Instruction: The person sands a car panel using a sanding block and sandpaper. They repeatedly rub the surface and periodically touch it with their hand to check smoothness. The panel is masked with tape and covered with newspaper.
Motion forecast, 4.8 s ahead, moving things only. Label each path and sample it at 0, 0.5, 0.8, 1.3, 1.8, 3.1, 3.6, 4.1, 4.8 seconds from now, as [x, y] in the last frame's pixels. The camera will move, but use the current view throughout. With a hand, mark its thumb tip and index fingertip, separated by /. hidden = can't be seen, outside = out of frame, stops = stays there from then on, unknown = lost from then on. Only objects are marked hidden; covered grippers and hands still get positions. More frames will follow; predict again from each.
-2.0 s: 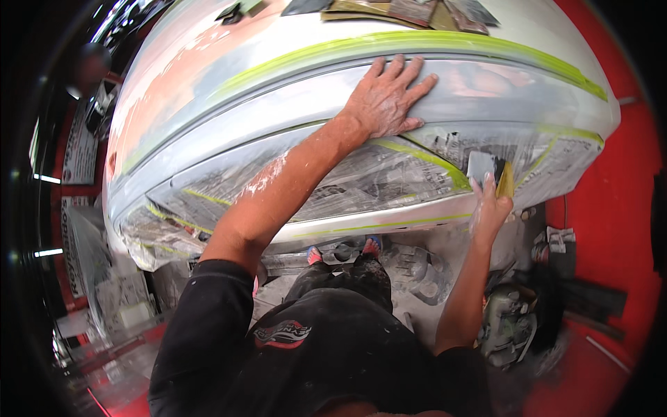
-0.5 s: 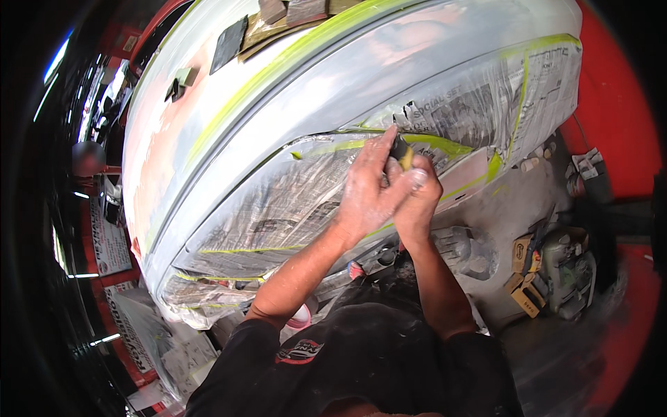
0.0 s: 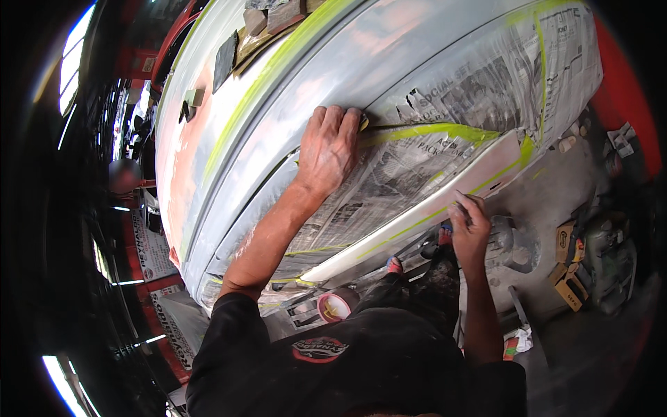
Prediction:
folded yellow and grey sandpaper: [362, 121] [368, 112] [414, 76] hidden hidden hidden hidden hidden [363, 349]
left hand: [351, 129]/[355, 111] [355, 123]/[366, 110] [407, 87]/[408, 81] [420, 75]/[421, 68] [494, 20]/[492, 13] [492, 32]/[488, 30] [369, 133]/[364, 126] [366, 176]/[356, 171] [364, 351]/[364, 348]
right hand: [454, 209]/[457, 193] [471, 221]/[472, 210] [478, 229]/[479, 217] [481, 234]/[483, 223] [498, 254]/[501, 245] [496, 247]/[497, 238] [499, 224]/[500, 213] [453, 190]/[450, 178] [265, 215]/[236, 189]

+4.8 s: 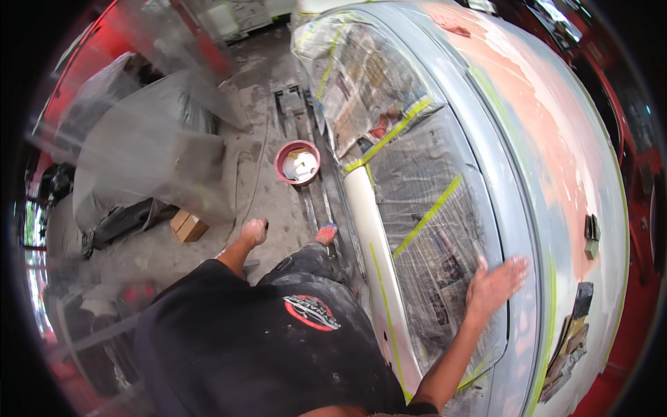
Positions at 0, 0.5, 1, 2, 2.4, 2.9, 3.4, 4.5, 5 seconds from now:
folded yellow and grey sandpaper: [265, 224] [286, 166] [293, 181] [308, 213] [306, 220] [353, 212] [531, 289] [567, 272] [575, 279]
mottled grey sanding block with sandpaper: [573, 360] [573, 360] [573, 360] [573, 360] [573, 360] [573, 360] [573, 360] [575, 359] [582, 372]
left hand: [263, 228]/[265, 225] [288, 170]/[289, 167] [292, 186]/[294, 182] [309, 219]/[308, 214] [307, 227]/[306, 221] [365, 208]/[364, 210] [549, 284]/[550, 279] [562, 281]/[576, 264] [565, 281]/[579, 269]
right hand: [483, 259]/[521, 257] [443, 127]/[483, 120] [487, 267]/[526, 274] [502, 368]/[518, 383] [502, 368]/[519, 383] [498, 365]/[517, 381] [499, 361]/[517, 379] [565, 357]/[570, 366] [577, 369]/[581, 371]

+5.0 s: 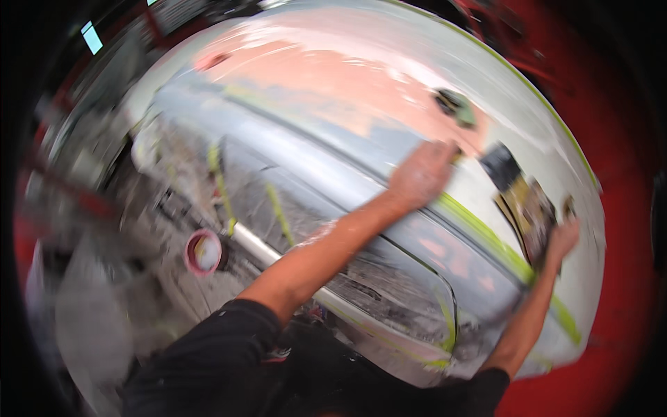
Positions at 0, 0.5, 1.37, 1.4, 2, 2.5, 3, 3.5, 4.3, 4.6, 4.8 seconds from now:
folded yellow and grey sandpaper: [455, 155] [451, 159] [454, 167] [454, 169] [451, 165] [420, 121] [399, 117] stops
mottled grey sanding block with sandpaper: [568, 211] [545, 193] [516, 192] [510, 192] [494, 193] [493, 194] [492, 189] [489, 186] [495, 187] [497, 190] [504, 192]
left hand: [445, 168]/[448, 145] [441, 173]/[448, 150] [446, 170]/[451, 152] [444, 169]/[449, 151] [445, 162]/[448, 148] [406, 114]/[402, 103] [364, 182]/[362, 155] [274, 136]/[255, 114] [432, 289]/[447, 243] [367, 234]/[363, 179] [316, 186]/[305, 141]
right hand: [561, 213]/[567, 210] [542, 198]/[554, 189] [510, 191]/[526, 177] [503, 191]/[520, 177] [484, 188]/[502, 188] [488, 187]/[505, 187] [485, 183]/[501, 180] [480, 181]/[497, 177] [483, 182]/[497, 179] [488, 184]/[504, 187] [493, 186]/[506, 188]

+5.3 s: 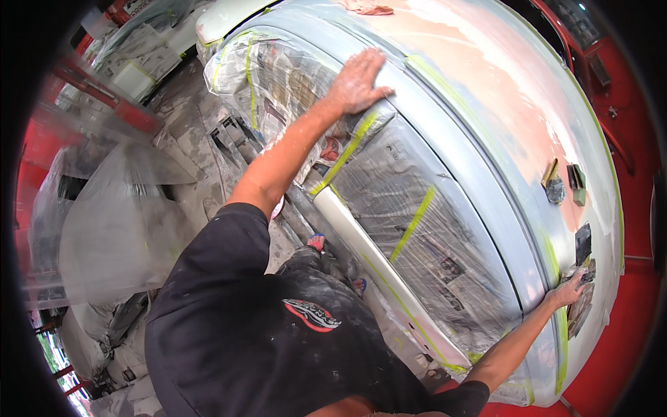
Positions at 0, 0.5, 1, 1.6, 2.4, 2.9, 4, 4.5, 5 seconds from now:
mottled grey sanding block with sandpaper: [582, 273] [582, 272] [535, 346] [495, 362] [450, 374] [456, 369] [434, 304] [433, 312] [432, 368]
left hand: [394, 90]/[383, 55] [447, 168]/[438, 108] [504, 320]/[530, 271] [509, 342]/[539, 303] [511, 340]/[538, 304] [508, 336]/[539, 304] [367, 82]/[358, 42] [456, 217]/[477, 162] [503, 335]/[538, 312]
right hand: [582, 269]/[582, 278] [580, 269]/[582, 270] [532, 354]/[544, 333] [454, 378]/[453, 361] [448, 375]/[448, 360] [454, 376]/[456, 365] [426, 309]/[437, 292] [427, 315]/[434, 299] [426, 368]/[433, 356]

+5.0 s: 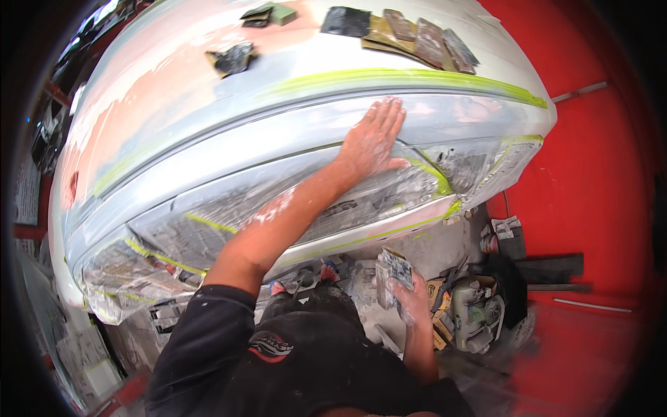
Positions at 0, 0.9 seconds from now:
mottled grey sanding block with sandpaper: [394, 273] [421, 270]
right hand: [385, 283]/[382, 265] [417, 277]/[416, 260]

